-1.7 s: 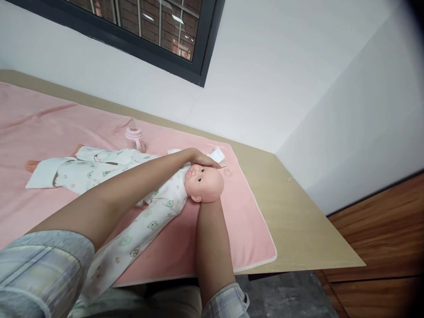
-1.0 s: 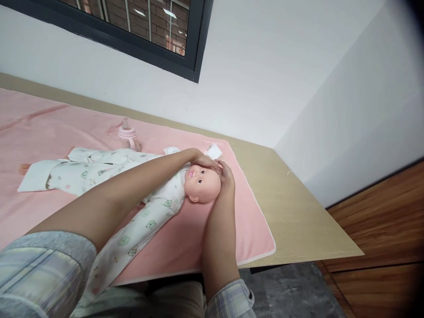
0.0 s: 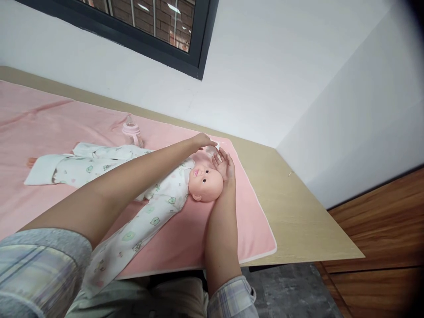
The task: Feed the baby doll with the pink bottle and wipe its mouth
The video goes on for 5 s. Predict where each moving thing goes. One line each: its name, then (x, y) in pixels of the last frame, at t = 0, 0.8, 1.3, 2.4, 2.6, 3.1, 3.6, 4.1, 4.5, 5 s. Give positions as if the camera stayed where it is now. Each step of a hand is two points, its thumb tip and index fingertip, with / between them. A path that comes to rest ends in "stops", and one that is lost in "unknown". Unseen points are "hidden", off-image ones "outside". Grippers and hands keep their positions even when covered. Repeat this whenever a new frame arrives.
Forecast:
white folded wipe: (213, 148) (175, 165) (181, 170) (190, 171) (190, 170) (188, 169) (193, 168) stops
left hand: (220, 145)/(211, 146) (186, 167)/(183, 168) (188, 173)/(180, 171) (190, 174)/(197, 163) (191, 172)/(195, 166) (191, 167)/(192, 168) (195, 166)/(196, 169) (193, 166)/(197, 167) (195, 170)/(201, 171) (197, 168)/(201, 171)
right hand: (226, 153)/(220, 149) (225, 154)/(221, 151) (217, 155)/(215, 154) (215, 156)/(212, 154) stops

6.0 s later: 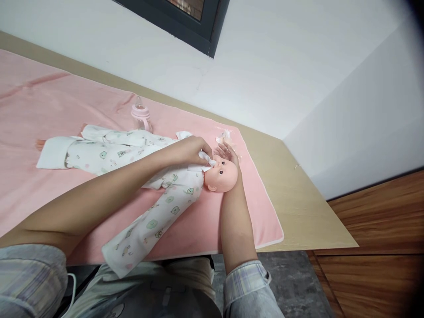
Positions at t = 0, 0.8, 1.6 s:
left hand: (209, 163)/(210, 164) (205, 157)/(208, 160) (207, 154)/(212, 156)

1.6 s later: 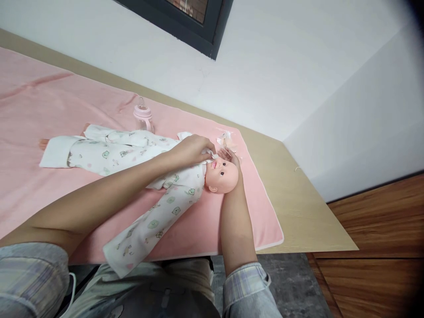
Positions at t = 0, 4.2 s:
white folded wipe: (210, 155) (228, 144)
left hand: (208, 155)/(213, 157) (159, 123)/(145, 110)
right hand: (227, 147)/(226, 150) (234, 161)/(245, 153)

